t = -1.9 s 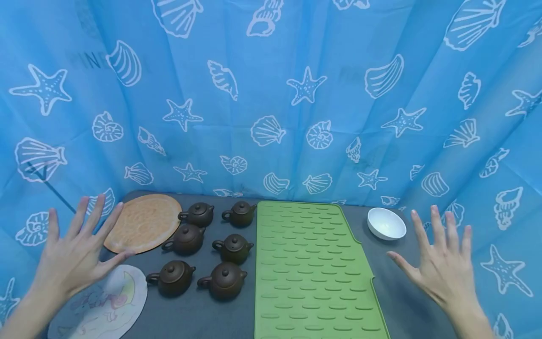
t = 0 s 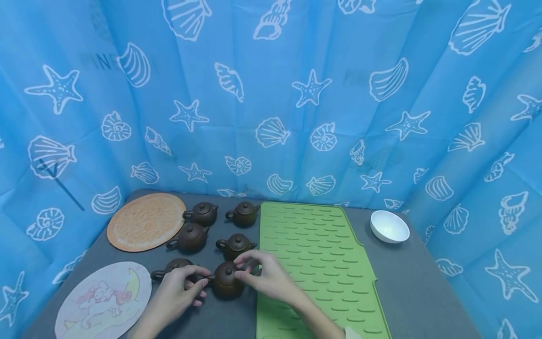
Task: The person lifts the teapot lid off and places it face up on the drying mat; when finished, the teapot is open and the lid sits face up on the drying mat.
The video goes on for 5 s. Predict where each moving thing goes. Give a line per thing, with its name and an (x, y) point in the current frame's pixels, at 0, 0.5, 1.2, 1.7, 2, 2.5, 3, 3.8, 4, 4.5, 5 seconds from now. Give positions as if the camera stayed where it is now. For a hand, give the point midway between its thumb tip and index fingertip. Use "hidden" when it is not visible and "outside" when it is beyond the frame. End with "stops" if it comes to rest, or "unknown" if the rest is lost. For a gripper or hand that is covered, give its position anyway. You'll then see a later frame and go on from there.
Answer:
brown clay teapot lid: (228, 273) (227, 272) (249, 264) (271, 258) (279, 258) (278, 264) (275, 267) stops
left hand: (214, 278) (215, 277) (215, 277) (215, 277) (215, 277) (214, 277) (215, 277) (215, 267) (218, 258) (226, 240) (228, 240)
right hand: (239, 270) (232, 273) (256, 262) (275, 253) (279, 260) (283, 263) (279, 265) (280, 256) (275, 252) (250, 243) (241, 240)

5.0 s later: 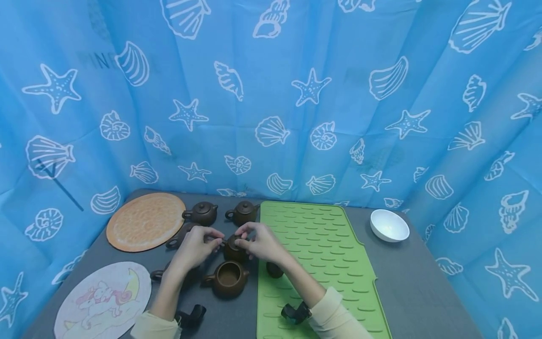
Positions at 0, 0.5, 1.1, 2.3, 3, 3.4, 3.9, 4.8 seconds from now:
brown clay teapot lid: (236, 241) (238, 240) (260, 244) (300, 258) (299, 267) stops
left hand: (228, 239) (226, 240) (227, 240) (226, 240) (227, 239) (227, 240) (226, 240) (232, 213)
right hand: (240, 240) (242, 239) (266, 243) (304, 260) (304, 267) (301, 268) (300, 265) (266, 216)

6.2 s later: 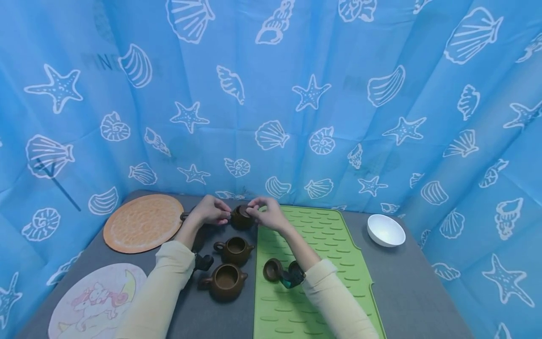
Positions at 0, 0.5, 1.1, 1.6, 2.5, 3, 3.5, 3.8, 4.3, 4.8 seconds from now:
brown clay teapot lid: (247, 210) (270, 221) (304, 245) (322, 268) stops
left hand: (235, 213) (234, 214) (235, 214) (235, 213) (235, 213) (233, 211) (224, 207) (209, 204) (188, 212) (187, 214)
right hand: (253, 209) (279, 220) (311, 241) (326, 267) (324, 271) (322, 270) (319, 259) (307, 245) (272, 230) (234, 212)

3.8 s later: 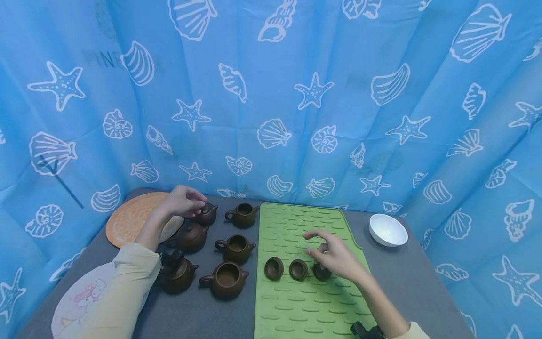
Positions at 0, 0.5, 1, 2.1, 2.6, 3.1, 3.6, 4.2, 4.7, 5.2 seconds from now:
brown clay teapot lid: (205, 208) (205, 208) (205, 208) (201, 208) (202, 205) (226, 200) (259, 211) (273, 232) (275, 241) (273, 241)
left hand: (211, 202) (190, 210) stops
right hand: (309, 244) (273, 228) (236, 211) (205, 206) (209, 201) (232, 198) (263, 206) (276, 235) (279, 240) (277, 242)

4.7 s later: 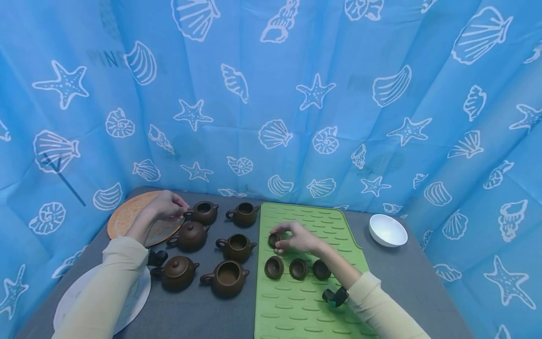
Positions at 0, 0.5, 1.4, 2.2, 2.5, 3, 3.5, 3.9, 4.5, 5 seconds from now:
brown clay teapot lid: (191, 230) (191, 230) (191, 230) (191, 230) (191, 230) (189, 229) (188, 230) (193, 228) (229, 235) (268, 234)
left hand: (190, 211) (190, 211) (188, 212) (179, 229) (178, 236) stops
right hand: (279, 240) (278, 242) (276, 233) (233, 228) (214, 225) (196, 226) (194, 228) (199, 226) (234, 231) (275, 222)

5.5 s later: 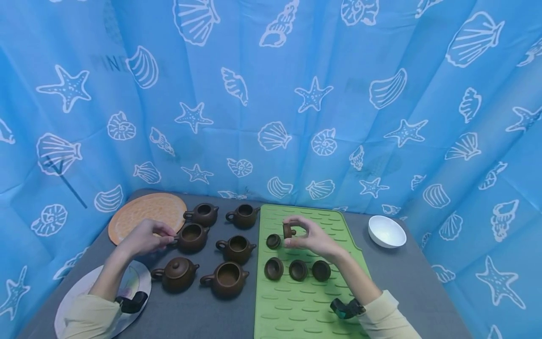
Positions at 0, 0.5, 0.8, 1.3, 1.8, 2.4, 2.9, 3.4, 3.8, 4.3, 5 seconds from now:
brown clay teapot lid: (288, 231) (295, 239) stops
brown clay teapot lid: (177, 267) (177, 267) (177, 267) (177, 267) (177, 267) (177, 267) (177, 267) (177, 267) (175, 268) (177, 266) (231, 254)
left hand: (179, 238) (179, 238) (179, 238) (179, 238) (177, 240) (170, 255) (167, 266) stops
right hand: (289, 231) (301, 237) (301, 239) (299, 240) (298, 234) (270, 235) (228, 251) (189, 263) (179, 266) (181, 263) (237, 252)

